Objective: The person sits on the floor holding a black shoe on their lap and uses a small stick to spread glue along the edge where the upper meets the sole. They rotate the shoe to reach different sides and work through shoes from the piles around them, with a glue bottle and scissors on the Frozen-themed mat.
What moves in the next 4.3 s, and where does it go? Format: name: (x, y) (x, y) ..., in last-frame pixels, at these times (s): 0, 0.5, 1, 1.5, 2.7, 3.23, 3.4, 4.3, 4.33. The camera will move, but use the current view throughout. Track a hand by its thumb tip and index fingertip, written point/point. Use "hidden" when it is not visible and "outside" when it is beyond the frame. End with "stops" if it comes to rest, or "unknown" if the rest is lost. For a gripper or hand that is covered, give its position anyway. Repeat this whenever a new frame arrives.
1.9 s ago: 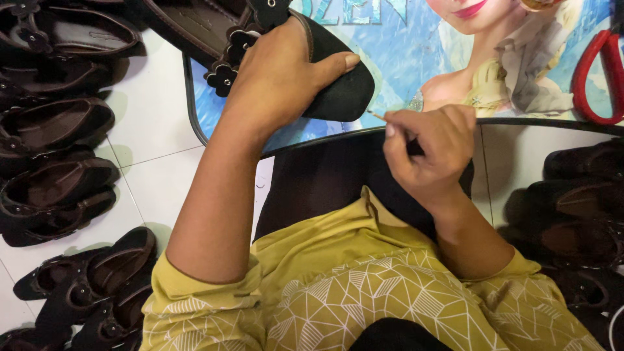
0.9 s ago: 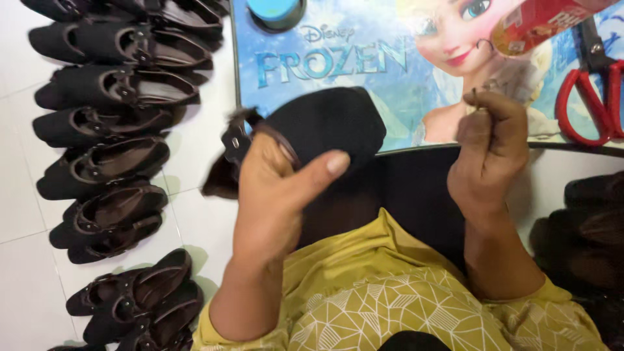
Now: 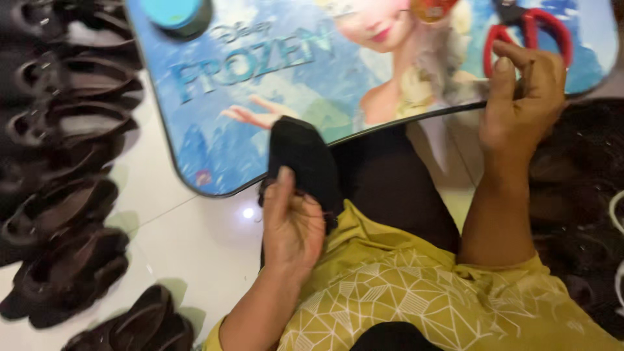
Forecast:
black shoe with flower strap: (300, 175) (306, 172) (310, 172) (312, 170) (314, 171) (315, 170) (319, 165) (310, 167) (310, 167)
stained white cloth: (436, 66) (436, 66) hidden hidden (370, 91) (428, 78) (447, 76) outside outside
plastic bottle with red label: (434, 8) (434, 8) (434, 8) (434, 8) (434, 8) (434, 8) (434, 8) outside outside
left hand: (283, 168)/(273, 183) (291, 162)/(289, 176) (319, 165)/(319, 141) (320, 156)/(318, 128) (307, 161)/(315, 142) (312, 158)/(316, 183) (319, 172)/(327, 181) (318, 166)/(323, 196) (317, 166)/(322, 194)
right hand: (499, 64)/(498, 50) (444, 104)/(456, 97) (328, 134)/(335, 126) (340, 138)/(341, 130) (336, 81)/(346, 79) (441, 24)/(420, 26) (490, 20)/(445, 27) outside outside

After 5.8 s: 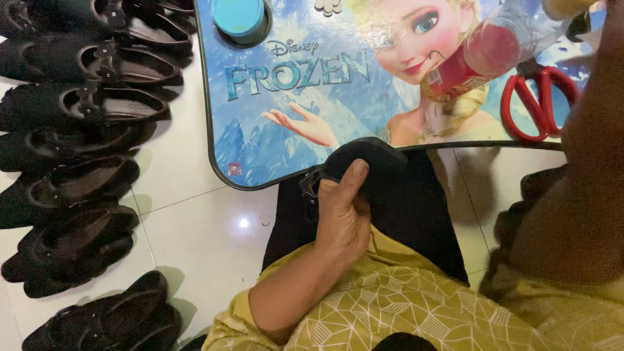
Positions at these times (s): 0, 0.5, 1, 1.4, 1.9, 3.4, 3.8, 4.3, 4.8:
black shoe with flower strap: (353, 177) (355, 178) (357, 177) (358, 177) (354, 171) (319, 195) stops
small thin stick: hidden (430, 236) (414, 221) (436, 188) (402, 245) (395, 142) (393, 165) (370, 184) (369, 188)
stained white cloth: hidden (426, 157) (411, 178) (459, 176) (418, 166) (415, 116) stops
plastic bottle with red label: (499, 47) (484, 56) stops
left hand: (364, 165)/(372, 153) (369, 161)/(371, 148) (377, 161)/(376, 143) (372, 160)/(379, 149) (368, 165)/(375, 152) (350, 195)/(341, 180) (351, 195)/(340, 177) (349, 193)/(338, 174) (347, 193)/(336, 173)
right hand: (500, 89)/(531, 61) (395, 174)/(395, 162) (397, 164)/(400, 153) (437, 159)/(444, 156) (389, 185)/(387, 183) (403, 150)/(397, 122) (400, 172)/(391, 158) (388, 194)/(388, 184) (387, 193)/(381, 182)

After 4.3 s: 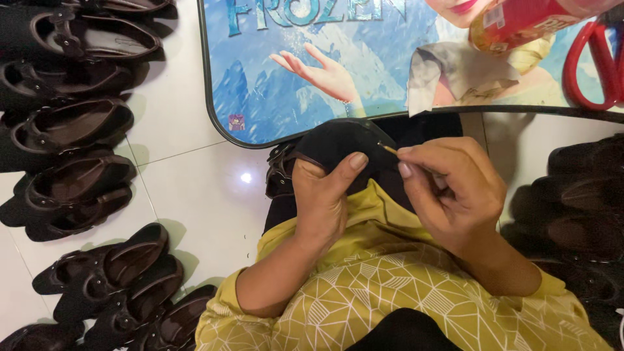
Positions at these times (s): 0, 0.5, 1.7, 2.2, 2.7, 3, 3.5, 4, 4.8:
black shoe with flower strap: (331, 154) (331, 154) (320, 168) (319, 167) (323, 167) stops
small thin stick: (391, 150) (389, 155) (381, 160) (379, 168) (386, 173) (391, 175) stops
left hand: (365, 158)/(355, 137) (363, 158)/(353, 135) (351, 167)/(358, 149) (347, 161)/(352, 144) (353, 166)/(358, 148) (361, 168)/(367, 152) stops
right hand: (409, 162)/(412, 152) (409, 161)/(404, 149) (398, 164)/(399, 156) (401, 174)/(396, 163) (404, 176)/(397, 168) (409, 177)/(406, 169) (411, 179)/(407, 169) stops

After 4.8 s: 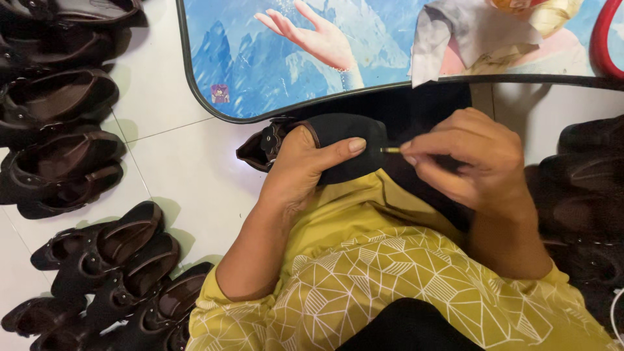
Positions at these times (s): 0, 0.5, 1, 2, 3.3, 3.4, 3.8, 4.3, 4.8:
small thin stick: (394, 150) (392, 153) (396, 146) (392, 164) (393, 154) (389, 154) (382, 157) (389, 153) (387, 149)
right hand: (412, 156)/(413, 145) (411, 153)/(407, 145) (411, 147)/(408, 139) (405, 163)/(409, 158) (401, 159)/(408, 150) (399, 159)/(406, 150) (396, 160)/(403, 149) (399, 156)/(409, 146) (398, 153)/(406, 143)

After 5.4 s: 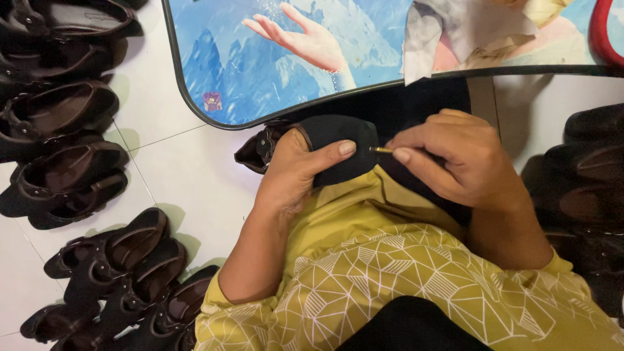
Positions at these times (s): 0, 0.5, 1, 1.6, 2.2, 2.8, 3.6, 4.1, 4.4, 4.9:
small thin stick: (386, 150) (382, 148) (388, 143) (389, 149) (385, 156) (377, 147) (365, 161) (367, 160) (370, 155) (383, 146)
left hand: (350, 148)/(355, 131) (347, 149)/(355, 132) (348, 150)/(353, 132) (351, 151)/(358, 133) (349, 151)/(356, 132) (338, 152)/(345, 134) (330, 150)/(334, 129) (334, 150)/(338, 130) (341, 150)/(346, 132) (342, 149)/(347, 130)
right hand: (396, 152)/(394, 145) (396, 155)/(395, 143) (402, 146)/(403, 132) (403, 149)/(398, 141) (399, 157)/(394, 148) (388, 150)/(385, 142) (379, 168)/(378, 156) (379, 175)/(378, 159) (384, 168)/(383, 155) (397, 147)/(394, 136)

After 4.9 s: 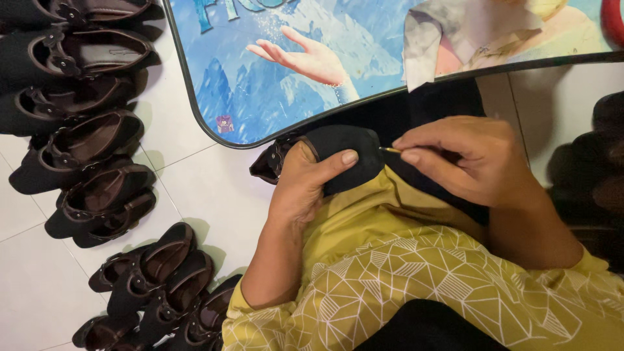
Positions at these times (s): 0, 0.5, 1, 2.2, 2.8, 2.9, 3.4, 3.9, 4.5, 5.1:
black shoe with flower strap: (322, 158) (321, 158) (322, 157) (318, 168) (317, 167) (317, 168) (318, 166) (318, 167) (310, 165) (274, 109)
small thin stick: (393, 150) (388, 160) (403, 128) (376, 159) (379, 160) (380, 162) (386, 162) (383, 170) (402, 155) (360, 77)
left hand: (353, 156)/(357, 137) (354, 157)/(358, 139) (349, 159)/(347, 136) (357, 173)/(344, 160) (357, 173)/(347, 161) (357, 173)/(346, 161) (359, 172)/(348, 161) (360, 174)/(348, 163) (308, 173)/(319, 150) (226, 135)/(265, 84)
right hand: (408, 151)/(404, 140) (400, 163)/(397, 156) (415, 138)/(417, 121) (390, 165)/(392, 154) (396, 165)/(398, 154) (395, 167)/(397, 156) (402, 160)/(400, 153) (402, 171)/(402, 162) (425, 160)/(423, 152) (377, 89)/(376, 71)

